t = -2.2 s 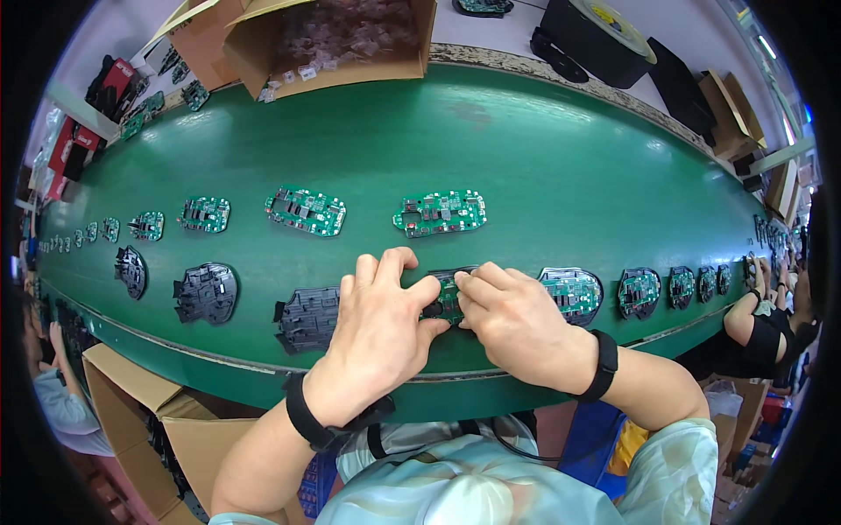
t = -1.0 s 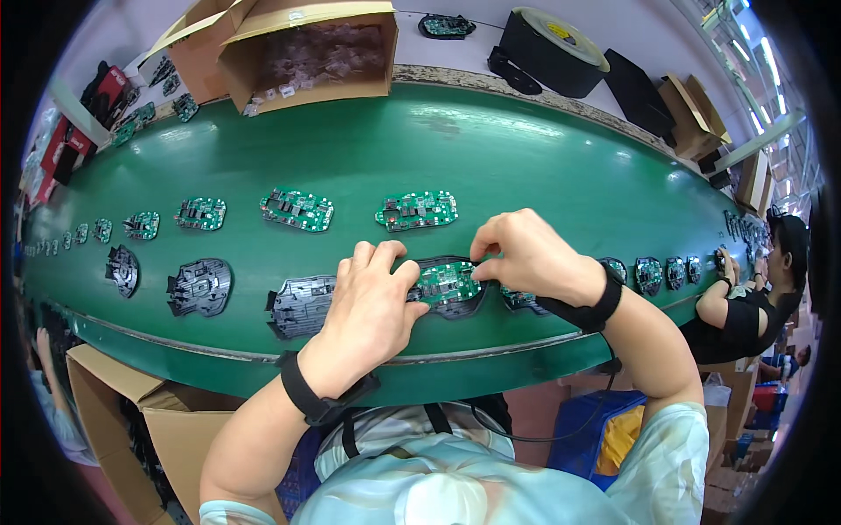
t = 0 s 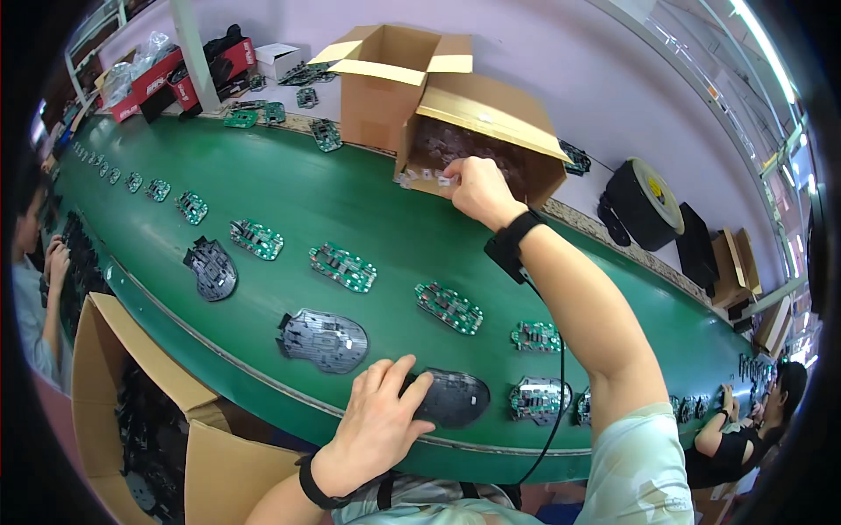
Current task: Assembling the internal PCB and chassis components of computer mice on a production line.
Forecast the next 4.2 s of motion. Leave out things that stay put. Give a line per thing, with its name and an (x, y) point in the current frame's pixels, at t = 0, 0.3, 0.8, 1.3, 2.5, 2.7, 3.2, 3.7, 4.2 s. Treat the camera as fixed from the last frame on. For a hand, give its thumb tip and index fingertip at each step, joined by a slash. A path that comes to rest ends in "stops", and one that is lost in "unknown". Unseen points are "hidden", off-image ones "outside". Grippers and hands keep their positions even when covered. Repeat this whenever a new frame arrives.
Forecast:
green mouse circuit board: (537, 337) (537, 337) (537, 337) (537, 337) (544, 332) (498, 367) (464, 375) (478, 368) (501, 362)
black mouse base: (444, 396) (415, 378) (418, 376) (438, 382) (467, 383) (467, 383) (462, 376) (477, 369) (498, 364)
small clear plastic lens: hidden (418, 172) (429, 337) (443, 382) (473, 384) (473, 384) hidden hidden hidden
left hand: (424, 427)/(429, 377) (390, 411)/(398, 360) (389, 402)/(397, 365) (413, 407)/(422, 372) (437, 409)/(453, 361) (439, 409)/(456, 359) (442, 398)/(460, 351) (461, 392)/(480, 345) (486, 382)/(507, 342)
right hand: (444, 192)/(449, 179) (424, 175)/(420, 170) (437, 338)/(434, 333) (453, 387)/(453, 380) (553, 351)/(551, 323) (511, 389)/(510, 362) (482, 396)/(480, 372) (495, 388)/(494, 365) (512, 381)/(517, 357)

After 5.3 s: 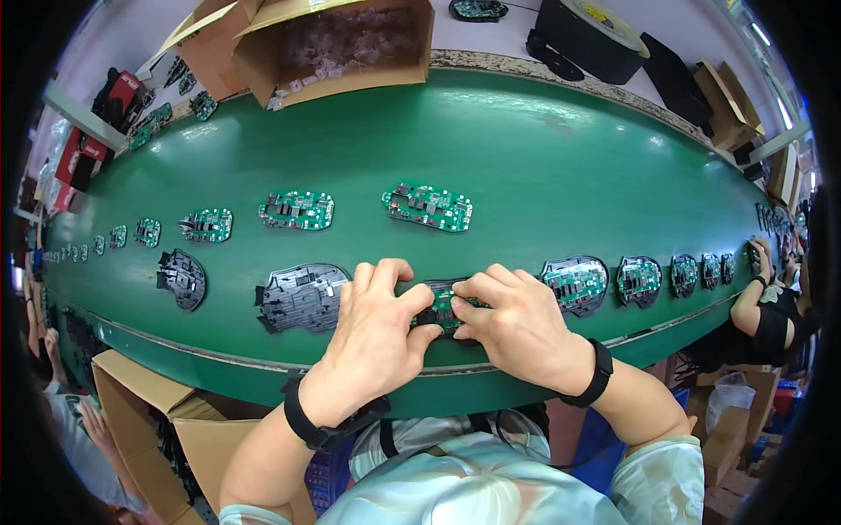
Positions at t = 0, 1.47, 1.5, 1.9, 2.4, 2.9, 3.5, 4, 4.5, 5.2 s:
green mouse circuit board: (444, 308) (571, 329) (575, 330) (498, 306) stops
black mouse base: (444, 311) (569, 337) (573, 337) (503, 310) stops
green mouse circuit board: (427, 206) (427, 206) (427, 206) (427, 206) (427, 206) (427, 206) (427, 206) (464, 180) (347, 297) (334, 297)
black mouse base: (304, 297) (304, 297) (304, 297) (292, 312) (311, 308) (310, 316) (312, 319) (317, 319) (311, 319) (330, 300)
small clear plastic lens: hidden hidden hidden (327, 18) (305, 113) (320, 331) (325, 324) (324, 322) hidden hidden
left hand: (423, 333)/(424, 303) (533, 392)/(561, 324) (535, 405)/(569, 326) (294, 372)/(256, 289) (298, 366)/(285, 300) (303, 367)/(291, 305) (305, 372)/(294, 305) (303, 374)/(286, 302) (307, 372)/(272, 266) (318, 359)/(294, 251)
right hand: (460, 334)/(464, 315) (586, 310)/(577, 284) (592, 299)/(579, 273) (326, 20)/(338, 10) (316, 114)/(314, 106) (340, 334)/(316, 323) (336, 332)/(319, 311) (489, 213)/(475, 157) (407, 339)/(357, 292) (389, 332)/(355, 298)

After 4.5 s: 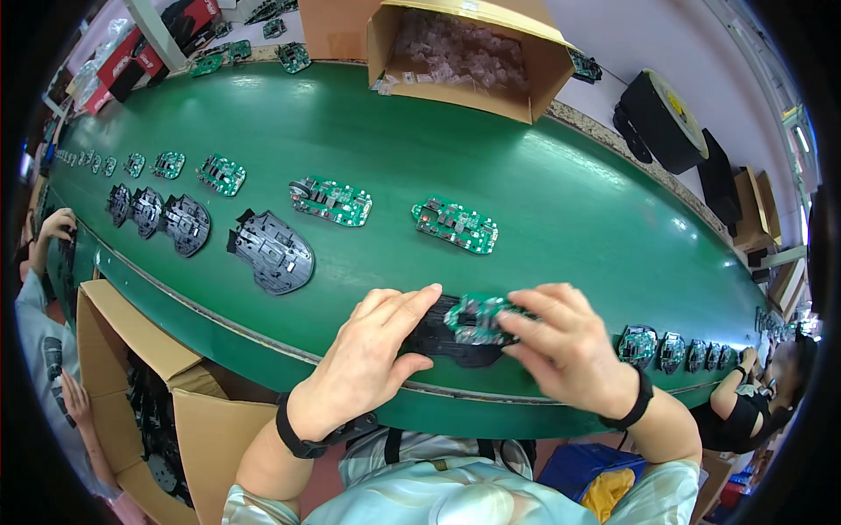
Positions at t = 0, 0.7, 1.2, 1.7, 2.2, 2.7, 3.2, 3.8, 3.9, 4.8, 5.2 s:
green mouse circuit board: (486, 319) (466, 319) (465, 314) (476, 307) (488, 301) (504, 299) (544, 321) (569, 332) (569, 331) (588, 349) (588, 349)
black mouse base: (453, 329) (464, 316) (468, 309) (484, 301) (499, 295) (516, 296) (556, 326) (576, 338) (575, 337) (589, 352) (589, 352)
black mouse base: (272, 251) (272, 251) (272, 251) (272, 251) (272, 251) (272, 251) (272, 251) (272, 251) (272, 251) (381, 293) (417, 325)
left hand: (423, 367)/(441, 286) (436, 358)/(458, 279) (442, 351)/(464, 276) (451, 342)/(473, 278) (463, 336)/(481, 281) (481, 324)/(486, 295) (512, 338)/(526, 310) (525, 359)/(547, 341) (529, 358)/(547, 342) (391, 320)/(385, 269) (395, 347)/(398, 299)
right hand: (514, 352)/(506, 319) (494, 346)/(483, 320) (499, 343)/(488, 314) (504, 340)/(497, 308) (508, 326)/(506, 306) (519, 327)/(521, 313) (540, 347)/(542, 329) (569, 329)/(570, 317) (572, 323)/(565, 318) (478, 112)/(473, 92) (480, 86)/(466, 78)

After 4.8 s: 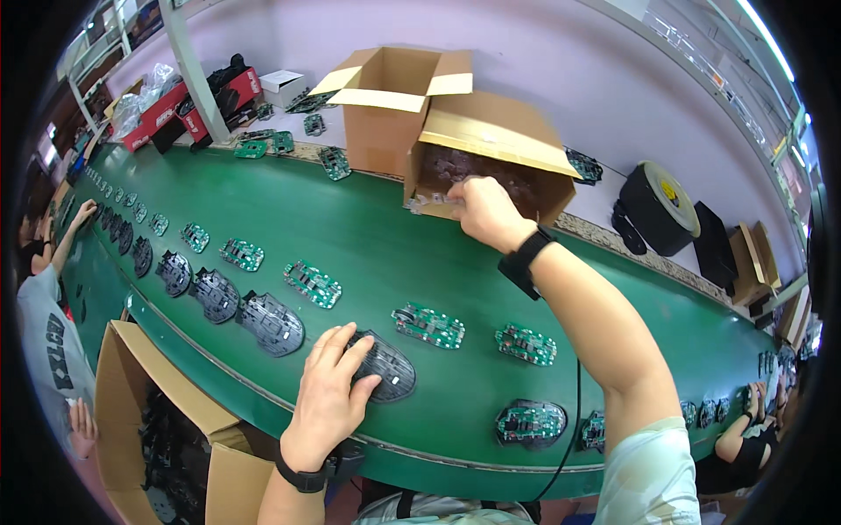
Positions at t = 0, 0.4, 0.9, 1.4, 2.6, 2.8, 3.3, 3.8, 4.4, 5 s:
green mouse circuit board: (526, 345) (526, 345) (526, 345) (526, 345) (458, 385) (412, 387) (417, 385) (414, 383) (419, 378) (415, 376)
black mouse base: (377, 365) (406, 393) (417, 390) (412, 388) (419, 393) (424, 391) (428, 392) (424, 391) (422, 385) (416, 381)
small clear plastic lens: hidden (443, 192) (408, 392) (406, 390) (418, 393) hidden hidden hidden hidden hidden
left hand: (372, 380)/(369, 341) (375, 402)/(378, 365) (383, 399)/(391, 368) (378, 413)/(386, 371) (383, 414)/(392, 352) (389, 414)/(398, 352) (401, 418)/(412, 354) (401, 415)/(414, 356) (401, 409)/(414, 359) (398, 404)/(409, 364)
right hand: (454, 215)/(451, 196) (455, 192)/(445, 185) (423, 399)/(411, 394) (416, 394)/(414, 388) (480, 412)/(470, 383) (439, 416)/(424, 389) (442, 414)/(428, 389) (440, 413)/(429, 388) (436, 406)/(425, 382) (432, 401)/(426, 376)

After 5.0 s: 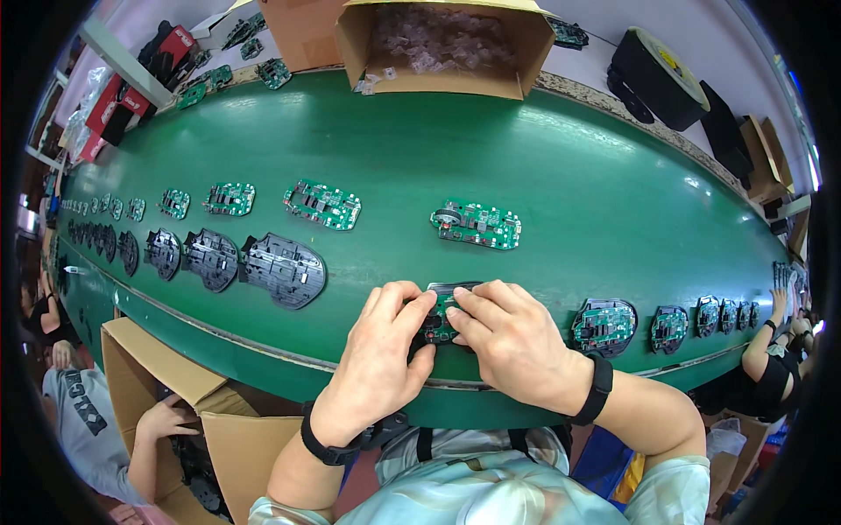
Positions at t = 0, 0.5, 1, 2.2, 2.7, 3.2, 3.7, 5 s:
green mouse circuit board: (444, 315) (439, 304) (447, 294) (464, 312) (476, 310) (459, 337) stops
black mouse base: (444, 315) (439, 303) (447, 293) (463, 320) (476, 318) (462, 342) stops
black mouse base: (282, 270) (282, 270) (282, 270) (282, 270) (282, 270) (282, 270) (316, 303) (385, 319)
small clear plastic lens: hidden hidden hidden hidden hidden hidden (411, 69) (400, 317)
left hand: (427, 349)/(433, 296) (428, 338)/(428, 285) (436, 325)/(438, 282) (449, 346)/(458, 305) (449, 332)/(462, 304) (435, 369)/(438, 314) (332, 352)/(298, 276) (368, 359)/(361, 293)
right hand: (468, 339)/(457, 308) (466, 337)/(453, 297) (471, 325)/(457, 293) (458, 282)/(467, 273) (495, 272)/(496, 264) (518, 240)/(515, 204) (417, 75)/(412, 64) (408, 322)/(413, 312)

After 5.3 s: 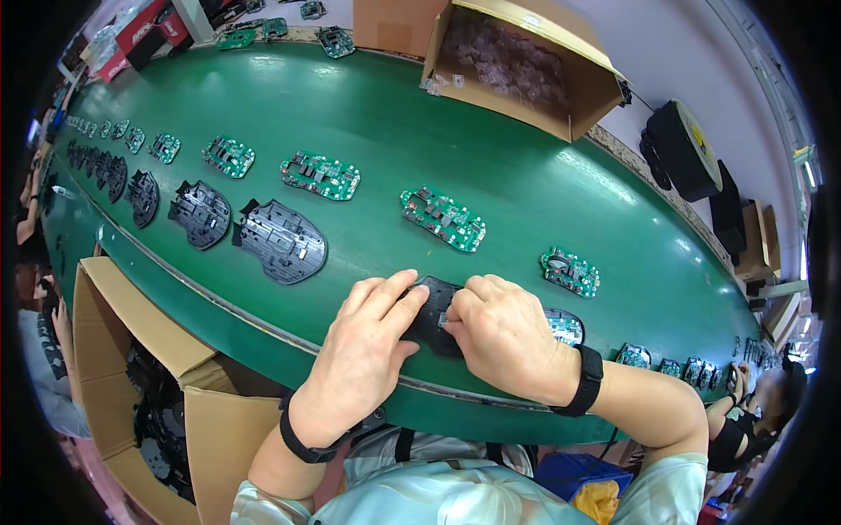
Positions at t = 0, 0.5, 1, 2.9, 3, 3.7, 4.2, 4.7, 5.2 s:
green mouse circuit board: (570, 272) (570, 272) (582, 271) (495, 308) (495, 307) (536, 282) (550, 291) (551, 310) (582, 336)
black mouse base: (436, 316) (447, 317) (464, 319) (483, 311) (483, 311) (514, 292) (524, 299) (526, 313) (555, 337)
small clear plastic lens: (444, 319) (456, 320) (466, 321) hidden hidden hidden hidden hidden hidden
left hand: (404, 350)/(423, 291) (417, 356)/(436, 295) (420, 352)/(438, 290) (452, 346)/(482, 275) (452, 346)/(482, 275) (477, 327)/(510, 264) (502, 326)/(515, 284) (497, 334)/(516, 304) (507, 350)/(538, 334)
right hand: (455, 328)/(461, 317) (461, 329)/(468, 317) (585, 295)/(588, 255) (499, 346)/(498, 313) (499, 346)/(498, 312) (525, 328)/(522, 294) (535, 329)/(531, 299) (529, 341)/(530, 316) (578, 334)/(578, 327)

